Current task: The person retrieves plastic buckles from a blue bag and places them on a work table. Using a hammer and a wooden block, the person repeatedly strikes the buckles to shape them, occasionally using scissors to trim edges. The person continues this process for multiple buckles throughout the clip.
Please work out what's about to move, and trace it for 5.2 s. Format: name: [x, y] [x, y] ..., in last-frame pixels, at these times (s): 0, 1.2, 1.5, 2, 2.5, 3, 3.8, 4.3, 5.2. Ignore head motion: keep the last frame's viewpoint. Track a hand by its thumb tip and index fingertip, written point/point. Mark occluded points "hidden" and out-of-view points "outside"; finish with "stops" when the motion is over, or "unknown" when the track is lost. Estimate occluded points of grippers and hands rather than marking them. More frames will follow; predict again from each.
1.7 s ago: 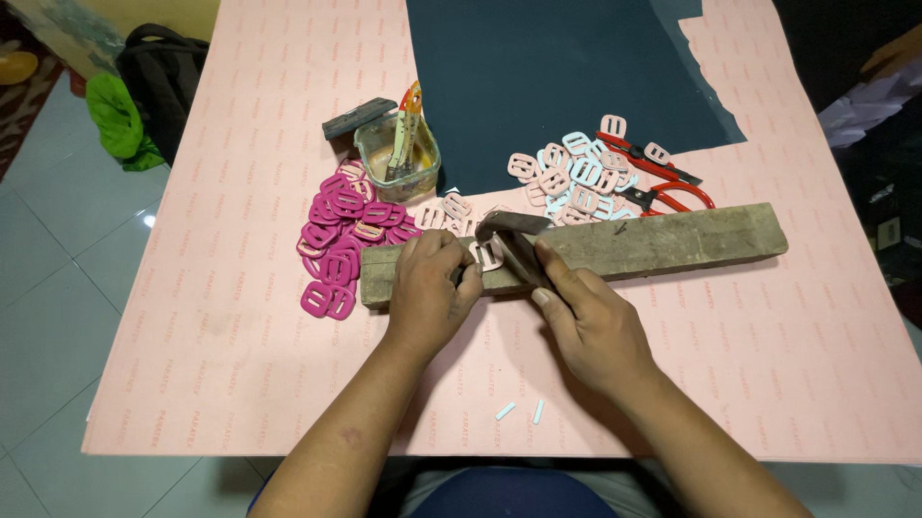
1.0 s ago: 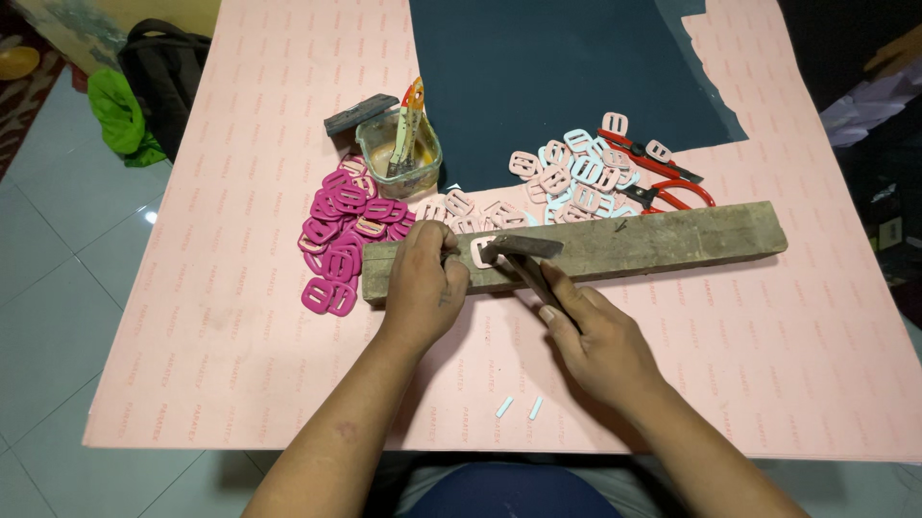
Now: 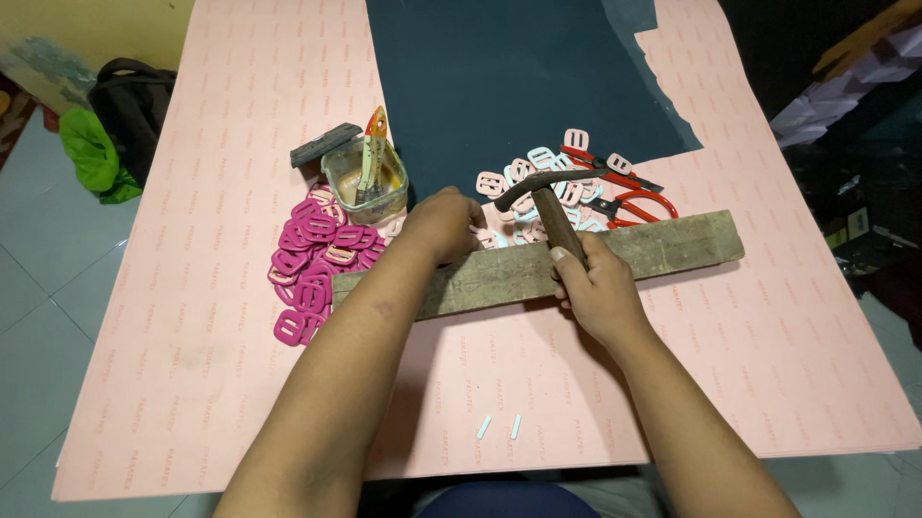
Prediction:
wooden-handled hammer: [556, 222] [559, 221] [560, 222] [569, 226] [572, 287] [587, 289] [573, 298] [561, 309] [571, 295]
pink and white plastic buckle: hidden [462, 275] [463, 277] [474, 276] [509, 275] stops
left hand: [476, 249]/[480, 228] [436, 263]/[445, 247] [419, 243]/[425, 227] [462, 271]/[464, 257] [506, 290]/[499, 260] [510, 290]/[498, 267] [507, 297]/[496, 269] [513, 298]/[496, 268] [505, 293]/[499, 284]
right hand: [557, 252]/[556, 256] [559, 250]/[560, 257] [559, 249]/[558, 256] [566, 261]/[563, 257] [574, 320]/[593, 267] [583, 320]/[591, 270] [571, 328]/[577, 284] [567, 343]/[567, 296] [583, 337]/[587, 284]

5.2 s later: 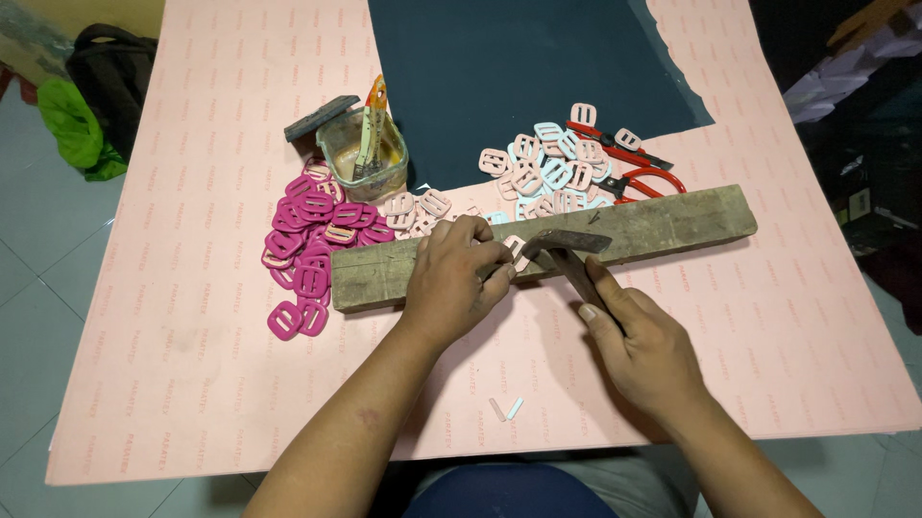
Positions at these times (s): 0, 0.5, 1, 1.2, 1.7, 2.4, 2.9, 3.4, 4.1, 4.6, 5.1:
wooden-handled hammer: [576, 275] [571, 296] [585, 269] [582, 262] [577, 275] [564, 292] [617, 291] [574, 278] [556, 259] [579, 190] [575, 188]
left hand: [509, 273]/[502, 263] [490, 274]/[504, 262] [495, 275]/[506, 264] [495, 276]/[507, 263] [468, 261]/[475, 237] [478, 267]/[482, 241] [509, 246]/[511, 232] [500, 239]/[498, 229] [470, 259]/[473, 243] [502, 254]/[515, 225] [414, 196]/[420, 181]
right hand: [588, 318]/[594, 263] [585, 336]/[591, 288] [576, 301]/[589, 242] [573, 298]/[586, 242] [567, 308]/[582, 252] [572, 329]/[579, 278] [609, 324]/[627, 273] [570, 311]/[583, 257] [561, 294]/[574, 242] [580, 218]/[581, 193] [577, 219]/[578, 194]

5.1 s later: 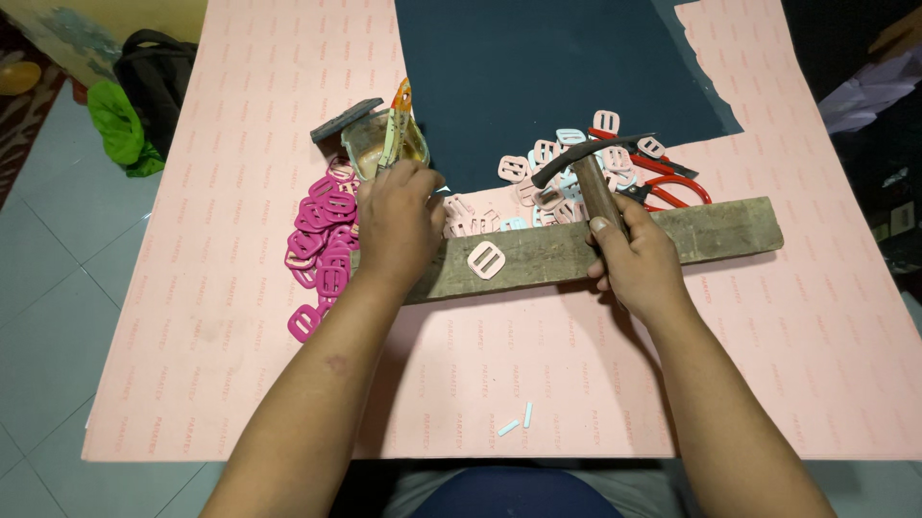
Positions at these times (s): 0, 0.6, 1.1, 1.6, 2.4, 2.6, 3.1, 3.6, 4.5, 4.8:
wooden-handled hammer: [598, 194] [559, 251] [502, 281] [505, 284] [532, 292] [530, 298] [587, 245] [557, 285] [556, 298] [556, 298]
pink and white plastic buckle: [486, 259] [487, 256] [486, 257] [489, 259] [489, 255] [490, 255] [471, 253] [428, 223] [436, 231] [453, 240]
left hand: [436, 198]/[442, 184] [482, 279]/[476, 241] [480, 285]/[472, 243] [452, 277]/[447, 236] [460, 279]/[476, 267] [458, 275]/[476, 264] [464, 261]/[471, 247] [433, 231]/[430, 209] [438, 236]/[437, 219] [455, 240]/[449, 232]
right hand: [599, 225]/[600, 200] [578, 278]/[590, 224] [546, 312]/[549, 255] [545, 312]/[546, 263] [565, 326]/[569, 276] [559, 325]/[562, 273] [598, 269]/[602, 230] [600, 274]/[599, 270] [650, 215]/[665, 199] [643, 210]/[665, 192]

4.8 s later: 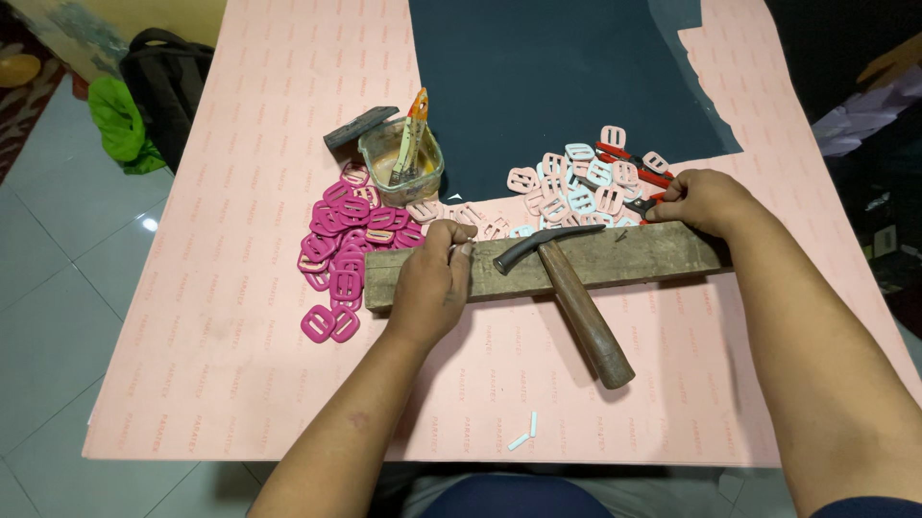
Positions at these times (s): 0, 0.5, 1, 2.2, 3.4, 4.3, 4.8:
red-handled scissors: [651, 207] [661, 217] [671, 179] [559, 363] [578, 359] [582, 369] [585, 373]
long wooden block: [583, 259] [591, 281] [590, 296] stops
pink and white plastic buckle: [462, 248] [477, 253] [474, 271] [484, 294] [489, 308] [487, 318] [480, 317]
left hand: [465, 247]/[459, 239] [479, 251]/[472, 240] [477, 276]/[465, 261] [483, 291]/[478, 278] [487, 303]/[488, 291] [487, 314]/[487, 300] [484, 317]/[481, 288]
right hand: [644, 224]/[665, 208] [666, 253]/[674, 211] [691, 206]/[703, 185] [561, 398]/[549, 379] [577, 419]/[578, 364] [583, 407]/[585, 371] [596, 420]/[593, 373]

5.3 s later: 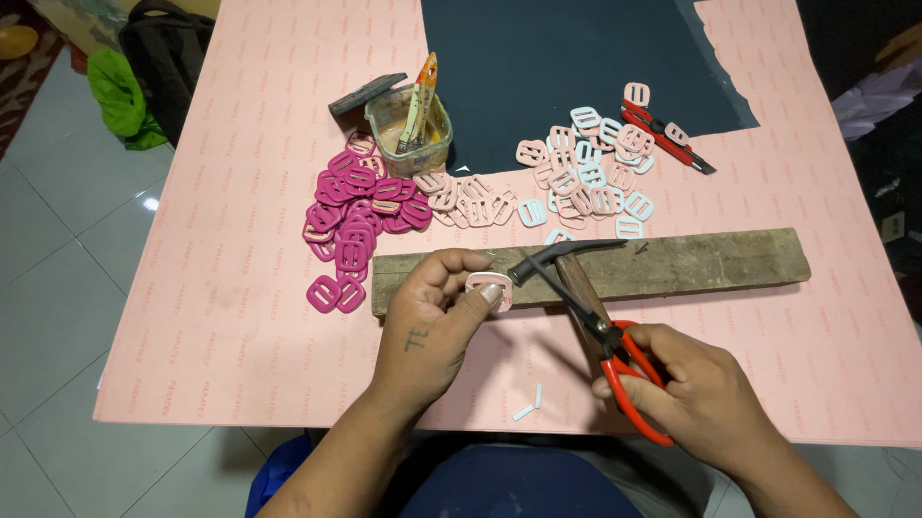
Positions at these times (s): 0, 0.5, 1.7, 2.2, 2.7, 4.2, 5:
red-handled scissors: [608, 340] [582, 338] [555, 330] [559, 332] [562, 337] [582, 345] [583, 348]
pink and white plastic buckle: [488, 291] [487, 272] [487, 297] [482, 293] stops
left hand: [492, 288]/[490, 268] [481, 286]/[473, 241] [493, 306]/[491, 278] [490, 306]/[490, 280] [491, 303]/[488, 279] [481, 293]/[477, 274] [480, 294]/[475, 277]
right hand: [603, 385]/[618, 341] [577, 392]/[582, 352] [561, 381]/[571, 332] [564, 383]/[580, 335] [566, 390]/[588, 354] [602, 389]/[583, 347] [589, 404]/[591, 351]

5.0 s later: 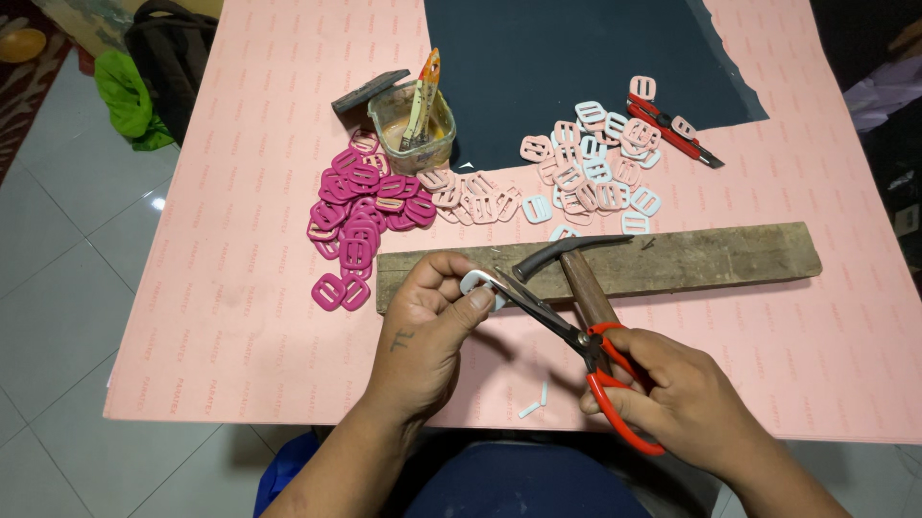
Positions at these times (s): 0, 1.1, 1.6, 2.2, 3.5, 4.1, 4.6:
wooden-handled hammer: [591, 298] [591, 298] [591, 298] [591, 298] [593, 297] [585, 276] [578, 271]
red-handled scissors: [589, 345] [606, 337] [683, 194] [686, 173] [675, 188] stops
pink and white plastic buckle: [483, 288] [493, 297] [452, 199] [440, 193] stops
pink and white plastic buckle: [537, 209] [537, 209] [537, 209] [540, 208] [507, 279] [501, 258] [498, 258]
left hand: [485, 292]/[479, 274] [490, 324]/[491, 319] [446, 201]/[438, 178] [525, 233]/[530, 195] [503, 292]/[504, 262] [496, 267]/[496, 243] [495, 278]/[490, 248]
right hand: [595, 401]/[597, 349] [599, 394]/[604, 343] [663, 227]/[705, 201] [678, 213]/[711, 201] [567, 330]/[600, 269] [584, 304]/[591, 251] [586, 306]/[590, 261]

